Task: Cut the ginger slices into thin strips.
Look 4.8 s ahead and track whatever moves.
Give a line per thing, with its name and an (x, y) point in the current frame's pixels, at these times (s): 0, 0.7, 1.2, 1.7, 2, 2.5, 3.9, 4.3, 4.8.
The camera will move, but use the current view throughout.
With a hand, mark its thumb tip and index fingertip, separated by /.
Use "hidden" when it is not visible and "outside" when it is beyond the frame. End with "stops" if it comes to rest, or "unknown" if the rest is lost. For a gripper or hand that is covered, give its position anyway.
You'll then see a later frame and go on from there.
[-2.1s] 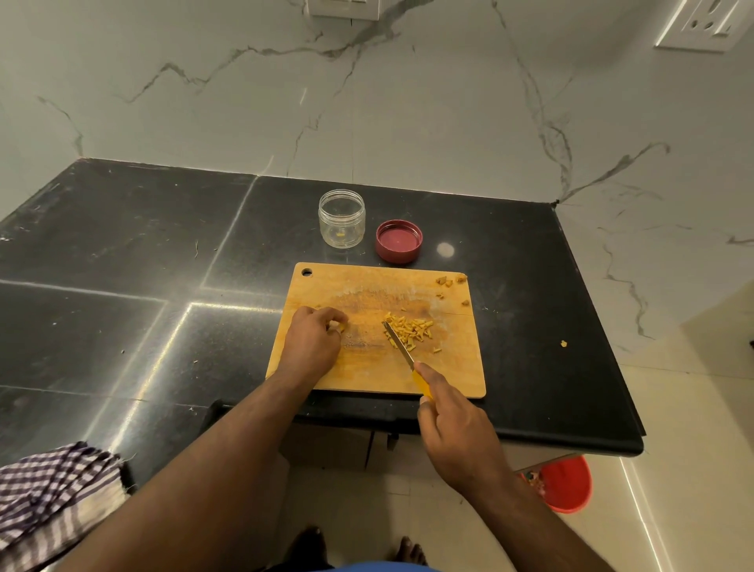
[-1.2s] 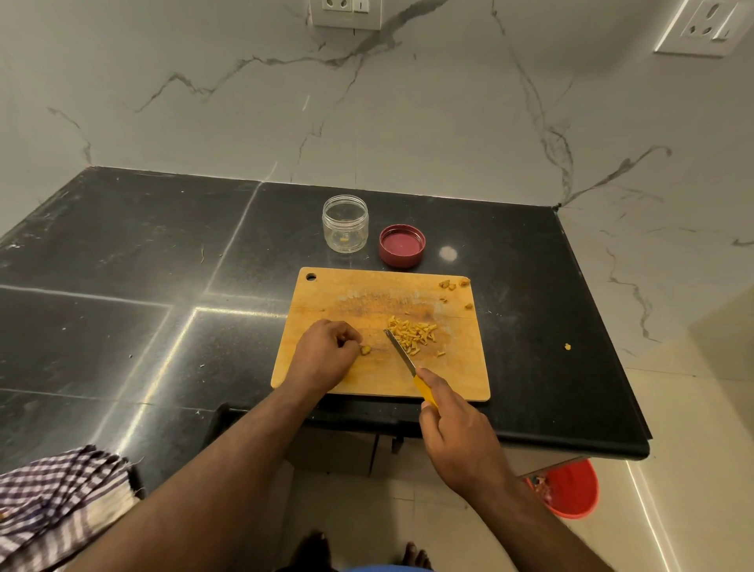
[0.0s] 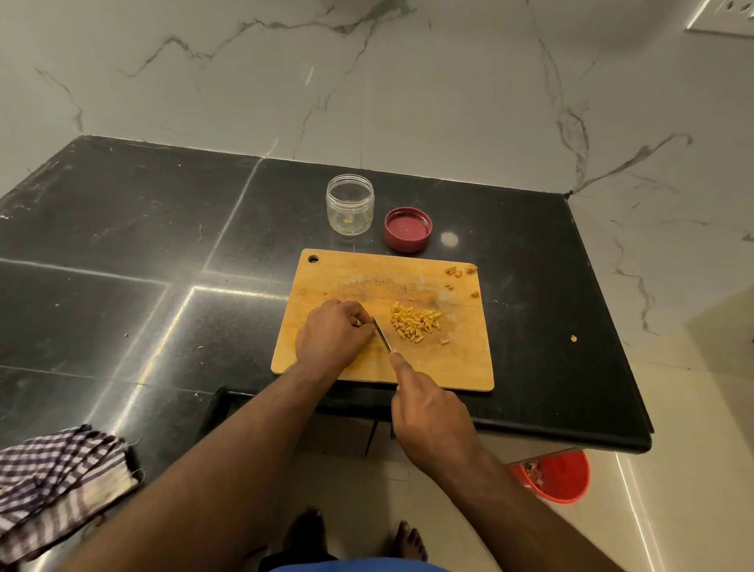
yellow-handled knife: (392, 354) (392, 356) (396, 360) (397, 374) (391, 360) (400, 369) (426, 329) (419, 346) (413, 329)
left hand: (372, 322)/(369, 322) (369, 323)/(368, 323) (368, 325)/(368, 325) (368, 324)/(367, 328) (367, 325)/(368, 328) (366, 325)/(366, 328) (342, 314)/(359, 293) (360, 331)/(388, 289) (342, 301)/(346, 284)
right hand: (395, 384)/(394, 342) (392, 384)/(392, 344) (397, 386)/(396, 345) (401, 402)/(398, 360) (392, 388)/(392, 347) (401, 398)/(399, 357) (430, 365)/(423, 326) (426, 363)/(418, 330) (418, 347)/(407, 320)

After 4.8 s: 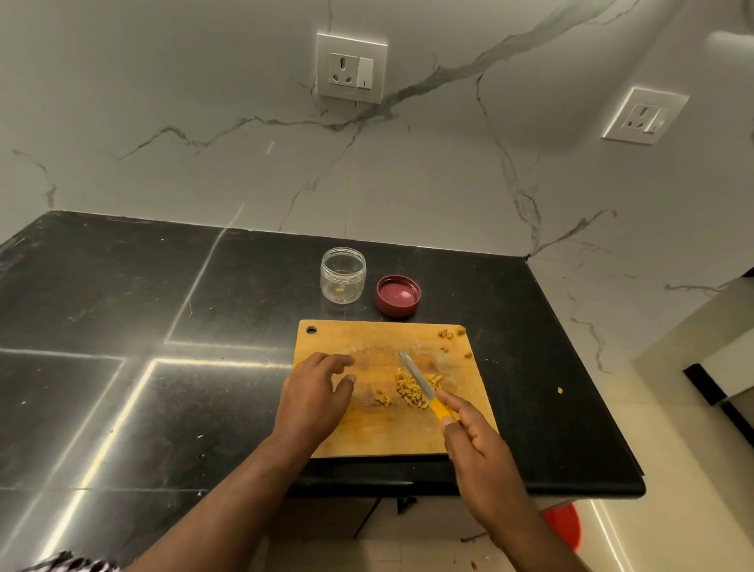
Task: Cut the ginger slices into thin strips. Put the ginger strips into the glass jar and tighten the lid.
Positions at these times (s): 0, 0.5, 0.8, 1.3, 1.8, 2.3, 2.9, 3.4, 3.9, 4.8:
yellow-handled knife: (432, 399) (339, 388) (327, 395) (343, 414) stops
clear glass jar: (343, 276) (343, 276) (343, 276) (343, 276) (341, 275) (343, 289) (328, 354) (338, 351) stops
pile of thin ginger strips: (415, 388) (415, 388) (415, 388) (415, 388) (415, 388) (415, 388) (415, 388) (413, 388) (393, 387) (408, 388)
left hand: (353, 373)/(355, 355) (294, 370)/(311, 349) (306, 376)/(317, 358) (350, 353)/(352, 345) (362, 350)/(359, 341) (309, 310)/(321, 318) (306, 331)/(333, 336) (309, 331)/(336, 338) stops
right hand: (441, 417)/(428, 390) (338, 422)/(338, 379) (324, 429)/(337, 387) (396, 374)/(398, 353) (364, 287)/(349, 264) (378, 302)/(367, 294) (442, 394)/(434, 376) (430, 366)/(419, 355) (387, 387)/(380, 376) (402, 392)/(394, 368)

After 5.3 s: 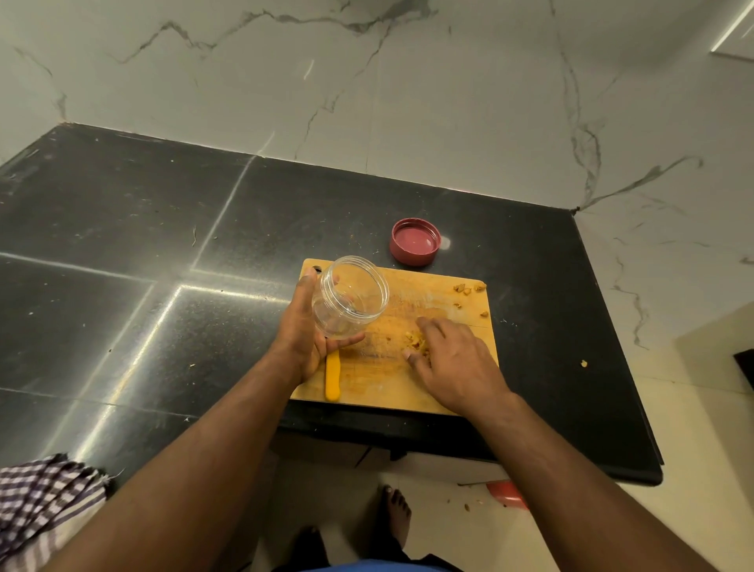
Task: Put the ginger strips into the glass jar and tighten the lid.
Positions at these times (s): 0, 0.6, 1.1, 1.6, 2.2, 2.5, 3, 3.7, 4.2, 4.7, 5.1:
clear glass jar: (349, 297) (351, 314) (351, 319) stops
pile of thin ginger strips: (416, 342) (416, 348) (426, 345) (377, 278) (354, 328) stops
left hand: (312, 269)/(336, 282) (318, 287)/(352, 294) (320, 289)/(353, 299) (323, 288)/(355, 300) stops
right hand: (410, 346)/(417, 318) (421, 349)/(408, 329) (433, 333)/(425, 323) (372, 292)/(361, 277) (442, 302)/(433, 300) (438, 330)/(425, 316) (407, 351)/(401, 343) (420, 361)/(403, 332) (421, 363)/(407, 350) (449, 332)/(441, 323) (398, 288)/(386, 272)

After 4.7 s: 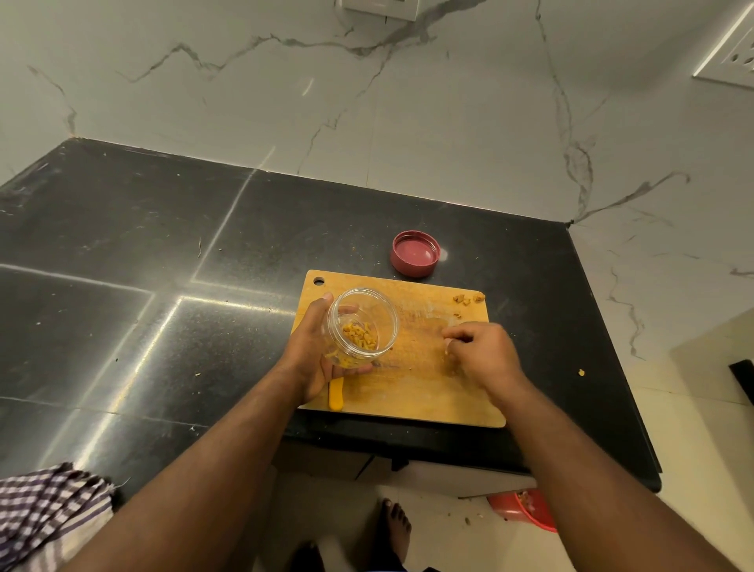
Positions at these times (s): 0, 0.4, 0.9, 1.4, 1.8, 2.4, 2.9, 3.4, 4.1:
clear glass jar: (360, 327) (360, 327) (354, 330) (342, 311) (341, 297) (353, 271) (371, 270) (377, 266) (381, 271)
maroon jar lid: (415, 254) (415, 254) (415, 254) (413, 251) (394, 227) (390, 224) (392, 225) (407, 235) (412, 245)
pile of thin ginger strips: (359, 336) (359, 337) (357, 337) (343, 318) (344, 303) (357, 278) (370, 286) stops
left hand: (330, 296)/(361, 312) (331, 297)/(361, 312) (327, 296)/(359, 311) (318, 284)/(348, 297) (310, 270)/(345, 281) (333, 238)/(366, 260) (349, 229)/(381, 255) (356, 225)/(386, 260) (359, 230)/(383, 264)
right hand: (449, 341)/(440, 332) (401, 298)/(389, 282) (363, 302)/(352, 282) (419, 268)/(419, 261) (410, 223)/(406, 225) (431, 201)/(405, 202) (382, 255)/(394, 176) (418, 278)/(393, 187) (409, 256)/(415, 173)

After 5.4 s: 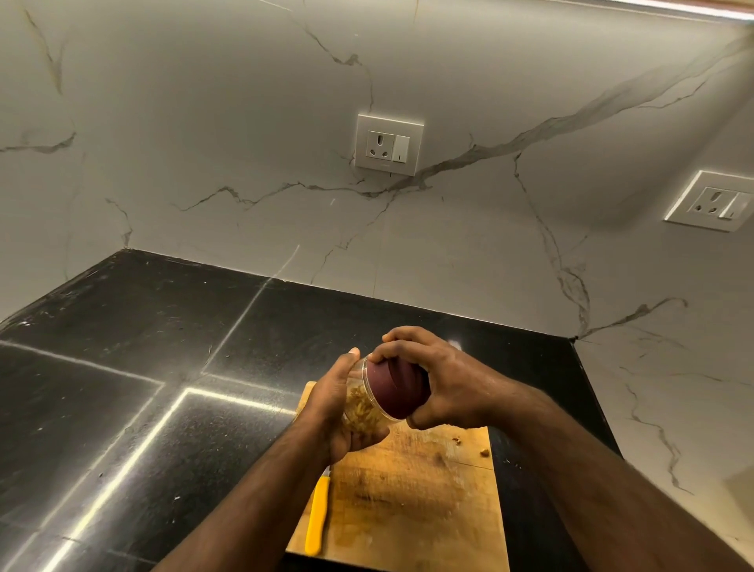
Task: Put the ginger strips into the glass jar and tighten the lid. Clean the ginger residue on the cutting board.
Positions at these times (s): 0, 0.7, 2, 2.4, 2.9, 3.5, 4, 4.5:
yellow-handled knife: (323, 486) (323, 486) (323, 486) (323, 486) (323, 486) (321, 484) (372, 489) (289, 449)
clear glass jar: (372, 396) (381, 388) (377, 395) (383, 383) (399, 351) stops
maroon jar lid: (397, 384) (411, 374) (405, 382) (407, 368) (400, 329) stops
pile of thin ginger strips: (362, 407) (371, 403) (369, 408) (376, 398) (400, 366) stops
left hand: (359, 350)/(376, 382) (366, 346)/(376, 371) (363, 348)/(377, 379) (350, 356)/(363, 383) (337, 422)/(336, 414) (299, 447)/(296, 422) (339, 439)/(326, 424) (307, 436)/(306, 435)
right hand: (408, 425)/(372, 356) (408, 412)/(402, 333) (412, 411)/(410, 326) (396, 391)/(407, 326) (386, 351)/(405, 313) (319, 472)/(342, 470) (368, 475)/(376, 474) (452, 467)/(454, 452)

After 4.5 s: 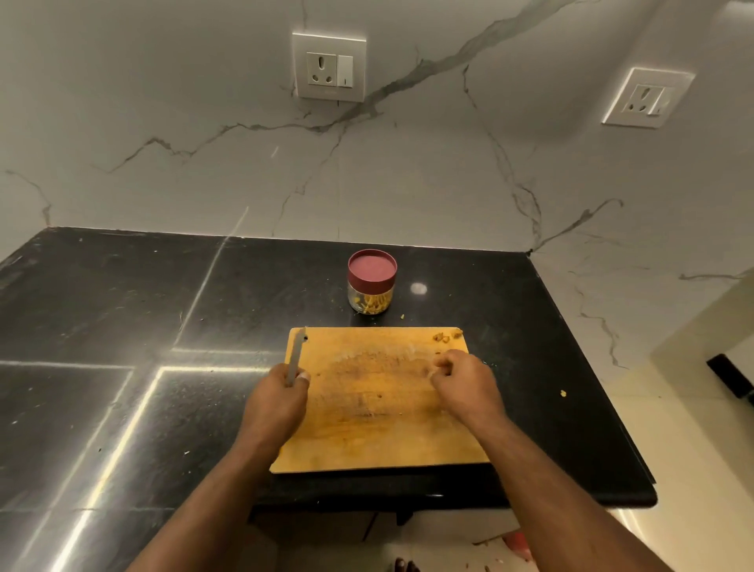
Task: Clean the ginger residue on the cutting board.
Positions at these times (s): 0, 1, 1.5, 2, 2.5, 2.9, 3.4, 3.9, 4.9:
yellow-handled knife: (289, 384) (479, 368) (504, 387) (566, 453) outside outside outside (678, 552) (663, 551)
wooden cutting board: (379, 397) (379, 397) (388, 420) (431, 492) outside outside outside outside outside
brown ginger scraps: (445, 337) (445, 337) (450, 349) (492, 384) (616, 523) outside outside (574, 512) hidden
left hand: (302, 373)/(301, 374) (314, 372)/(280, 363) (290, 372)/(309, 389) (321, 477)/(330, 479) outside outside outside outside outside
right hand: (439, 374)/(438, 362) (484, 379)/(481, 383) (501, 396)/(500, 398) (553, 444)/(546, 432) outside/(660, 558) outside outside (673, 554)/(659, 545) (659, 560)/(647, 551)

